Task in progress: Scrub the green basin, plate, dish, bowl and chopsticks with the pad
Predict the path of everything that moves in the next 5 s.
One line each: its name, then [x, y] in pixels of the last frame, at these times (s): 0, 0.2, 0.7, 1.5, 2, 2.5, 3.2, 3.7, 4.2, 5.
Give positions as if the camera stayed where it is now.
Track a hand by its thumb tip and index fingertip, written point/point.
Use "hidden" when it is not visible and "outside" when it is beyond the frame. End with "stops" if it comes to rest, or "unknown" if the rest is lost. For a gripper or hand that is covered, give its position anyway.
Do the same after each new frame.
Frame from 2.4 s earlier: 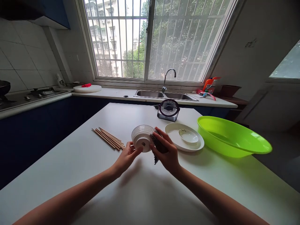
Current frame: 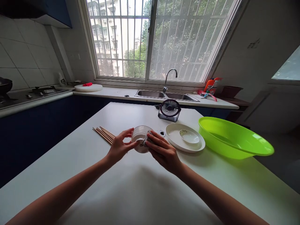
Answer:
small white ribbed bowl: [142, 138] [142, 138] [144, 138] [140, 134] [135, 132] [138, 136] [141, 140] [137, 140] [131, 136] [139, 142]
gray scouring pad: [150, 142] [150, 142] [157, 145] [154, 144] [151, 151] [154, 156] [154, 156] [154, 156] [150, 153] [158, 147]
left hand: [140, 141]/[135, 129] [140, 141]/[134, 127] [139, 140]/[136, 130] [134, 133]/[132, 132] [129, 131]/[128, 133] [131, 132]/[130, 131] [140, 154]/[137, 131] unknown
right hand: [152, 149]/[146, 142] [153, 148]/[147, 141] [156, 141]/[155, 131] [154, 144]/[150, 137] [151, 151]/[141, 150] [149, 145]/[148, 135] [146, 149]/[149, 131] [145, 148]/[144, 133] [149, 156]/[143, 150] [153, 139]/[150, 133]

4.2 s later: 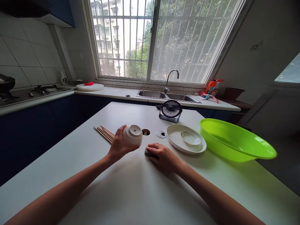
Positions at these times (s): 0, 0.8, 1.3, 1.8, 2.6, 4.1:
small white ribbed bowl: [133, 136] [141, 143] [143, 145] [140, 146] [139, 144] [143, 147]
gray scouring pad: [152, 154] [160, 149] [158, 150] [160, 146] [152, 142] [161, 150]
left hand: [138, 145]/[127, 126] [139, 150]/[142, 132] [137, 151]/[147, 136] [136, 153]/[144, 137] [145, 156]/[139, 133] [148, 161]/[141, 135]
right hand: [150, 157]/[145, 151] [156, 141]/[153, 134] [153, 145]/[148, 138] [150, 154]/[141, 148] [153, 152]/[145, 145] [155, 143]/[154, 135]

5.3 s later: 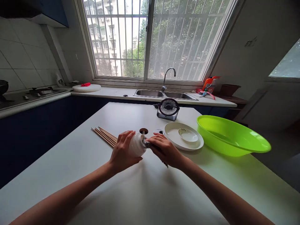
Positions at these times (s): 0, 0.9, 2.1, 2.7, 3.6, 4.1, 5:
small white ribbed bowl: [137, 145] [139, 145] [141, 146] [140, 147] [136, 145] [131, 137] [130, 135]
gray scouring pad: [154, 148] [158, 151] [162, 145] [149, 144] [147, 141] [149, 136] [149, 152]
left hand: [139, 155]/[136, 133] [139, 155]/[139, 133] [139, 156]/[140, 135] [137, 155]/[143, 137] [142, 153]/[135, 133] [136, 141]/[132, 132] [132, 136]/[131, 133]
right hand: [151, 146]/[144, 143] [152, 139]/[147, 136] [156, 136]/[153, 134] [149, 145]/[143, 141] [153, 146]/[146, 142] [155, 139]/[148, 134] [144, 158]/[145, 159]

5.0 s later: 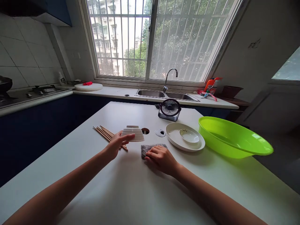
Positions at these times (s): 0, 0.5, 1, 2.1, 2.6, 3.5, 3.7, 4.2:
small white ribbed bowl: [133, 134] [139, 139] [143, 142] [147, 139] [147, 141] [154, 153] [165, 150] [199, 131]
gray scouring pad: [152, 151] [158, 153] stops
left hand: [134, 135]/[134, 132] [135, 133]/[141, 135] [134, 129]/[145, 139] [140, 149]/[148, 145] [138, 149]/[146, 151] [149, 147]/[154, 151] [163, 143]/[168, 145] [189, 130]/[191, 125]
right hand: [146, 157]/[147, 158] [150, 146]/[151, 145] [154, 142]/[157, 150] [155, 140]/[160, 153] [154, 140]/[158, 154] [162, 157]/[159, 157] [176, 152]/[171, 151] [209, 137]/[202, 135]

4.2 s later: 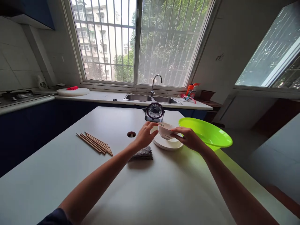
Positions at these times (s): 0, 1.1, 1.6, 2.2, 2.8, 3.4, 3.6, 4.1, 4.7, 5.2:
left hand: [157, 131]/[159, 126] [162, 140]/[165, 131] [162, 141]/[165, 132] [154, 131]/[157, 129] [98, 140]/[104, 140] [92, 145]/[96, 139] [92, 145]/[96, 140] [92, 144]/[97, 141] [96, 147]/[102, 146] [96, 144]/[101, 143]
right hand: [171, 135]/[168, 134] [173, 137]/[171, 136] [172, 137]/[171, 138] [160, 138]/[158, 137] [122, 151]/[120, 151] [102, 146]/[99, 146] [99, 146]/[97, 146] [105, 148]/[105, 148] [104, 146]/[105, 147] [106, 146]/[107, 146]

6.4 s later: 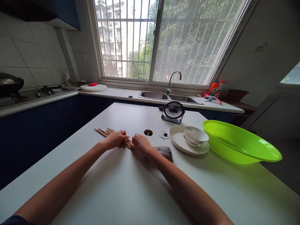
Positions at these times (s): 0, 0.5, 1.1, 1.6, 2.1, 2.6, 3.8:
pair of wooden chopsticks: [123, 137] [124, 138] [125, 138] [127, 133] [131, 136] [131, 144] [131, 147]
left hand: [122, 139]/[129, 139] [122, 139]/[125, 142] [121, 138]/[125, 141] [125, 134]/[127, 135] [132, 137]/[134, 138] [139, 143]/[138, 146] [138, 146]/[138, 149]
right hand: [132, 144]/[134, 144] [132, 144]/[133, 144] [134, 143]/[134, 144] [135, 135]/[134, 136] [143, 136]/[139, 131] [148, 139]/[146, 137] [154, 141]/[149, 140]

